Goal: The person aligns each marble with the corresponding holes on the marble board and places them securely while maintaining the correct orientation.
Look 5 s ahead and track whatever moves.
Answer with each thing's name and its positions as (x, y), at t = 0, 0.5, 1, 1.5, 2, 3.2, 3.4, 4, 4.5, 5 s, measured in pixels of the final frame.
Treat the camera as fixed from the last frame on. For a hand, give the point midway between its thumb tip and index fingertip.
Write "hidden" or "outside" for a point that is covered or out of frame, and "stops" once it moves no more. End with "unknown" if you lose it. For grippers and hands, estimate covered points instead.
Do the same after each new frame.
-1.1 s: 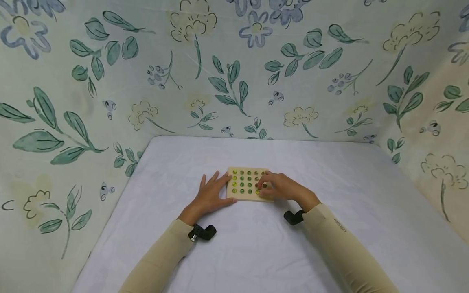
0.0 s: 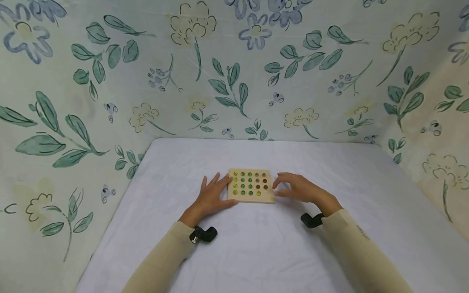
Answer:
blue-green glass marble: hidden (287, 193) (287, 193) (287, 193) (287, 194) (286, 193) (286, 192) (273, 191) (268, 191) (267, 192)
right hand: (279, 193) (291, 194) (291, 195) (291, 195) (292, 196) (291, 196) (290, 195) (277, 194) (271, 194) (270, 194)

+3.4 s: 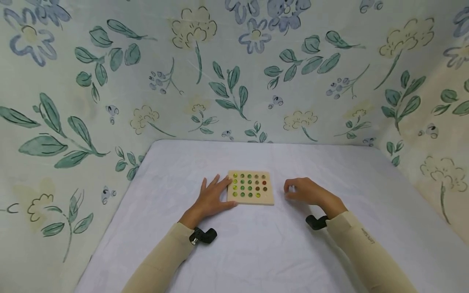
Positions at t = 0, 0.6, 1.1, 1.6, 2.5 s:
blue-green glass marble: (286, 194) (273, 193) (267, 193) stops
right hand: (289, 197) (276, 195) (271, 196) stops

